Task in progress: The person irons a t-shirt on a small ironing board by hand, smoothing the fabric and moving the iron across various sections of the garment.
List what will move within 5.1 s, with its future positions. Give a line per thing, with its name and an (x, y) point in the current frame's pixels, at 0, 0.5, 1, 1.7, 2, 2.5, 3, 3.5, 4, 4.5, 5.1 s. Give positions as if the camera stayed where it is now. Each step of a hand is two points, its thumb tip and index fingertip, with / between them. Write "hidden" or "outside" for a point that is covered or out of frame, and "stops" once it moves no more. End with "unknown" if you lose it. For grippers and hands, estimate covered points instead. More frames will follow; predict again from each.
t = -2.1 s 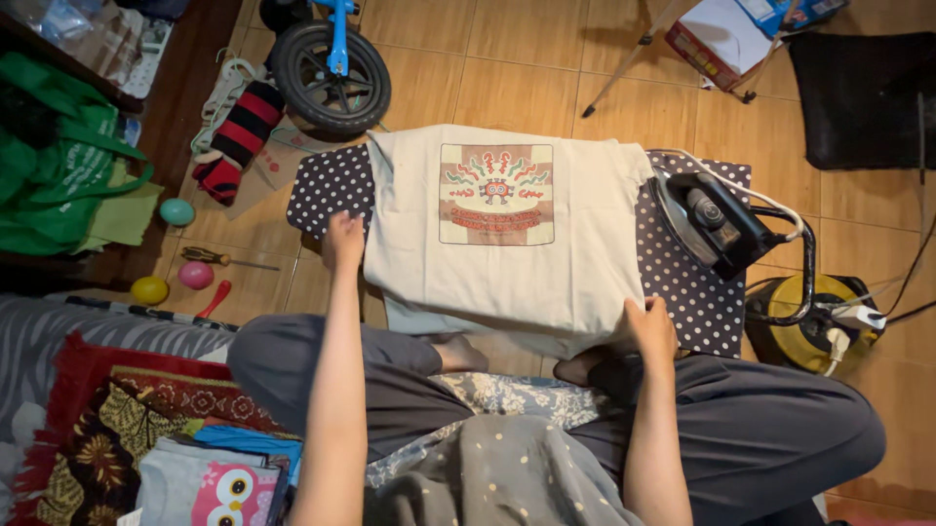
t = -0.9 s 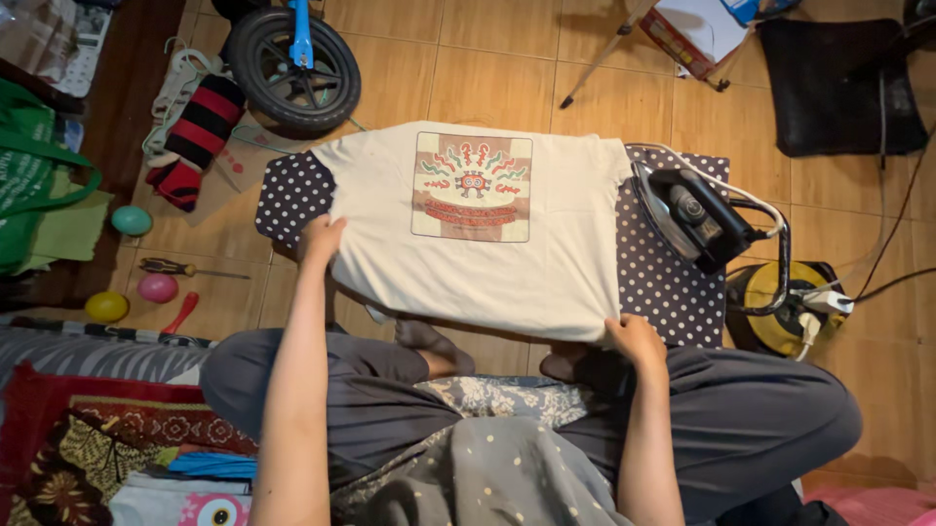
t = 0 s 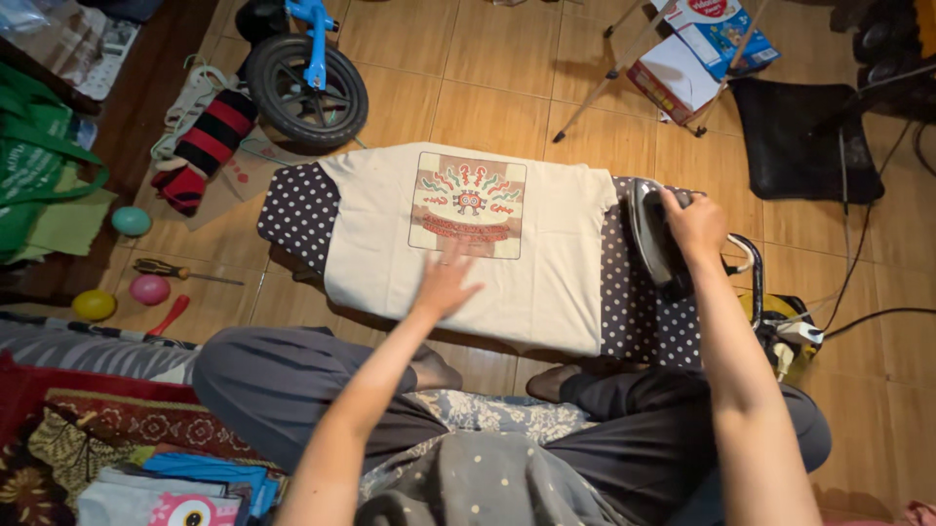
black clothes iron: (665, 237) (560, 259) (554, 227) (545, 237) (543, 271) (545, 261) (570, 243) (587, 243) (583, 262) (597, 257) (604, 254)
left hand: (479, 286)/(473, 250) (384, 266)/(360, 229) (413, 284)/(406, 233) (409, 286)/(400, 233) stops
right hand: (658, 191)/(682, 205) (551, 227)/(557, 216) (547, 196)/(558, 189) (542, 205)/(553, 199) (540, 236)/(548, 228) (538, 231)/(562, 230) (561, 210)/(582, 211) (555, 224)/(586, 225) (548, 252)/(584, 246) (563, 246)/(596, 242) (565, 245)/(600, 241)

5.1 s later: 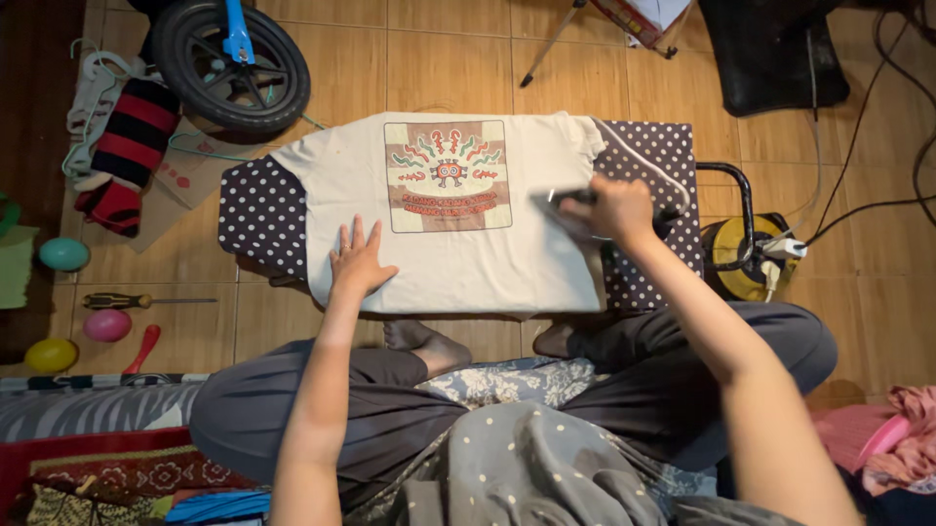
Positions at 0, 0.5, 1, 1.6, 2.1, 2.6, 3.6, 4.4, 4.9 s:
black clothes iron: (600, 215) (568, 252) (526, 274) (401, 261) (369, 233) (352, 225) (571, 221) (529, 225) (526, 218)
left hand: (394, 273)/(377, 220) (385, 271)/(367, 222) (307, 270)/(292, 262) (304, 274)/(284, 269) (305, 274)/(294, 271) (302, 283)/(290, 278) (297, 272)/(274, 262) (382, 226)/(357, 196) (368, 223)/(342, 198)
right hand: (560, 212)/(596, 203) (542, 274)/(570, 249) (506, 295)/(526, 269) (377, 285)/(393, 249) (351, 251)/(369, 218) (316, 233)/(343, 211) (547, 195)/(580, 190) (519, 188)/(527, 183) (518, 188)/(527, 177)

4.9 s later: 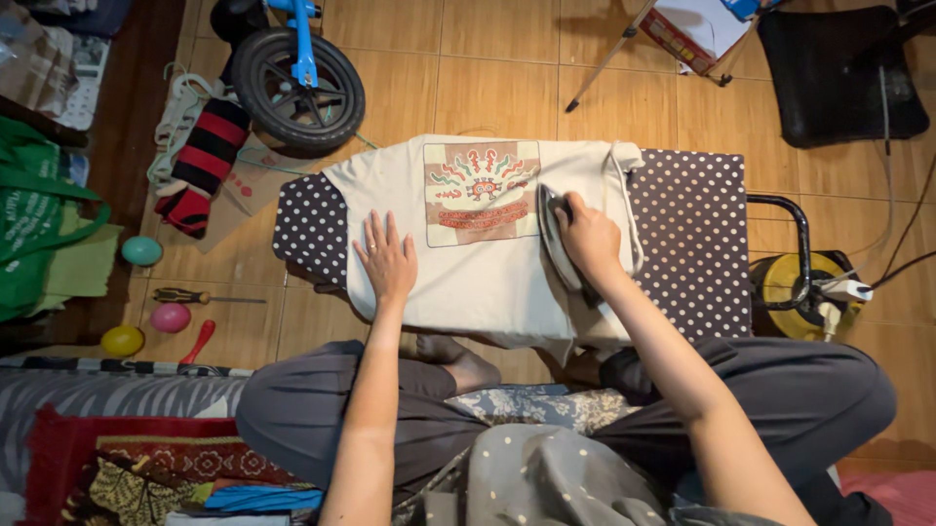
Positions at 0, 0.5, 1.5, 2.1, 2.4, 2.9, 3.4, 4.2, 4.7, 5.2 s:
cream printed t-shirt: (483, 241) (487, 239) (481, 240) (475, 245) (474, 245) (478, 255) (485, 248) (492, 230) (502, 234) (495, 243)
black clothes iron: (565, 241) (613, 256) (700, 234) (702, 246) (702, 246) (702, 246) (702, 246) (709, 222) (690, 225) (595, 259)
left hand: (410, 237)/(388, 213) (381, 232)/(357, 212) (348, 208)/(326, 200) (348, 200)/(330, 185) (349, 171)/(332, 153) (359, 188)/(336, 174) (365, 276)/(354, 278) (336, 285)/(321, 275) (363, 266)/(341, 248) (403, 247)/(377, 220)
right hand: (558, 210)/(567, 200) (582, 227)/(610, 228) (680, 196)/(713, 200) (536, 226)/(559, 190) (538, 192)/(564, 158) (550, 201)/(573, 169) (616, 306)/(632, 308) (686, 202)/(742, 185) (661, 207)/(696, 205) (559, 253)/(592, 242)

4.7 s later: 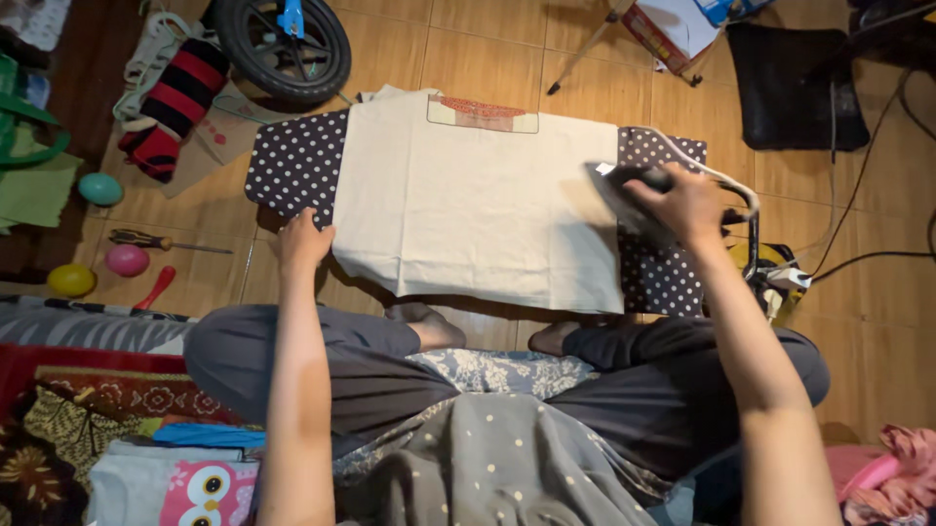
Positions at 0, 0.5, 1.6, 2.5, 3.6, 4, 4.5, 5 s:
cream printed t-shirt: (477, 207) (469, 206) (469, 206) (469, 206) (462, 212) stops
black clothes iron: (652, 202) (563, 231) (544, 274) (577, 214) (463, 193) (433, 224) (423, 222) (420, 192)
left hand: (336, 229)/(314, 210) (378, 211)/(353, 182) (393, 218)/(369, 191) (351, 216)/(329, 188) (342, 244)/(324, 232) (336, 247)/(322, 237) (332, 250)/(320, 241) (320, 229)/(311, 227)
right hand: (627, 185)/(659, 186) (530, 225)/(562, 217) (518, 282)/(546, 267) (546, 197)/(578, 199) (433, 186)/(460, 175) (413, 235)/(430, 207) (399, 223)/(422, 205) (387, 189)/(416, 176)

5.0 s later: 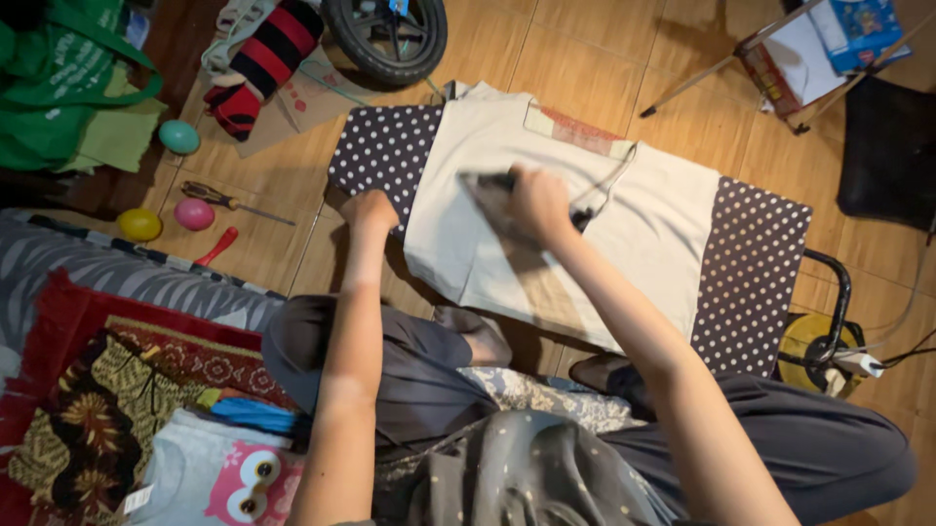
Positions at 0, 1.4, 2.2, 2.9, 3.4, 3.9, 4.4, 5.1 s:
black clothes iron: (519, 205) (695, 266) (687, 256) (714, 256) (682, 302) (593, 287) (533, 243) (523, 272)
left hand: (394, 214)/(384, 209) (422, 243)/(407, 240) (379, 268)/(361, 268) (377, 264)/(361, 258) (376, 263)/(360, 256) (385, 211)/(377, 197) (394, 213)/(389, 207) (392, 211)/(389, 207)
right hand: (484, 193)/(515, 185) (676, 237)/(705, 241) (645, 231)/(675, 233) (676, 230)/(708, 231) (644, 299)/(676, 288) (567, 286)/(592, 266) (506, 244)/(527, 221) (491, 282)/(516, 260)

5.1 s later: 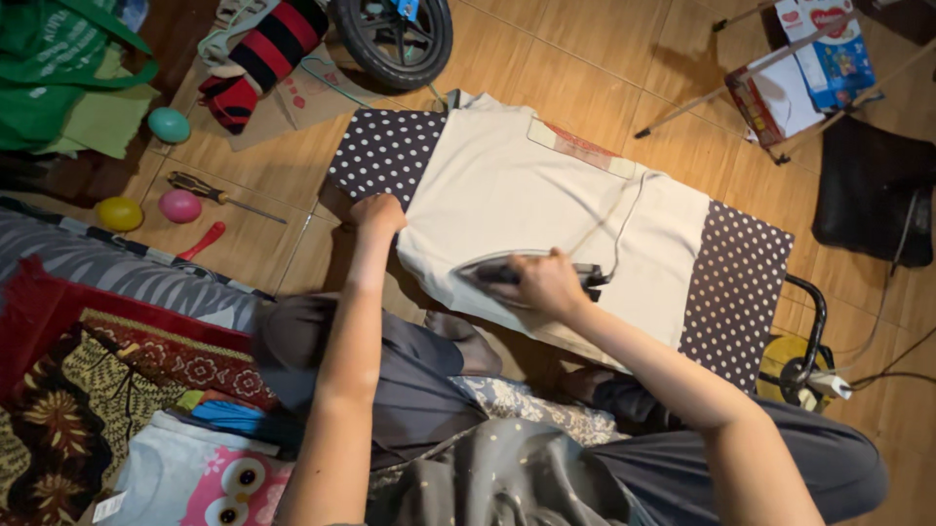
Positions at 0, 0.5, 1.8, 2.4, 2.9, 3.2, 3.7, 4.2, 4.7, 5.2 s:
cream printed t-shirt: (548, 231) (559, 236) (582, 229) (588, 236) (588, 236) (588, 236) (588, 236) (567, 208) (574, 205) (567, 200)
black clothes iron: (526, 281) (724, 276) (749, 310) (749, 310) (749, 310) (748, 295) (755, 292) (676, 287) (676, 296) (642, 286)
left hand: (393, 215)/(390, 211) (392, 207)/(389, 206) (509, 174)/(505, 145) (497, 242)/(486, 206) (603, 280)/(600, 242) (645, 353)/(663, 321) (407, 236)/(391, 210) (397, 225)/(382, 218) (395, 222)/(380, 208) (387, 206)/(384, 202)
right hand: (493, 289)/(519, 268) (704, 245)/(737, 253) (592, 213)/(627, 191) (582, 284)/(617, 260) (633, 286)/(681, 255) (748, 251)/(803, 239) (747, 257)/(777, 255) (650, 288)/(678, 278) (653, 300)/(676, 282) (614, 298)/(642, 271)

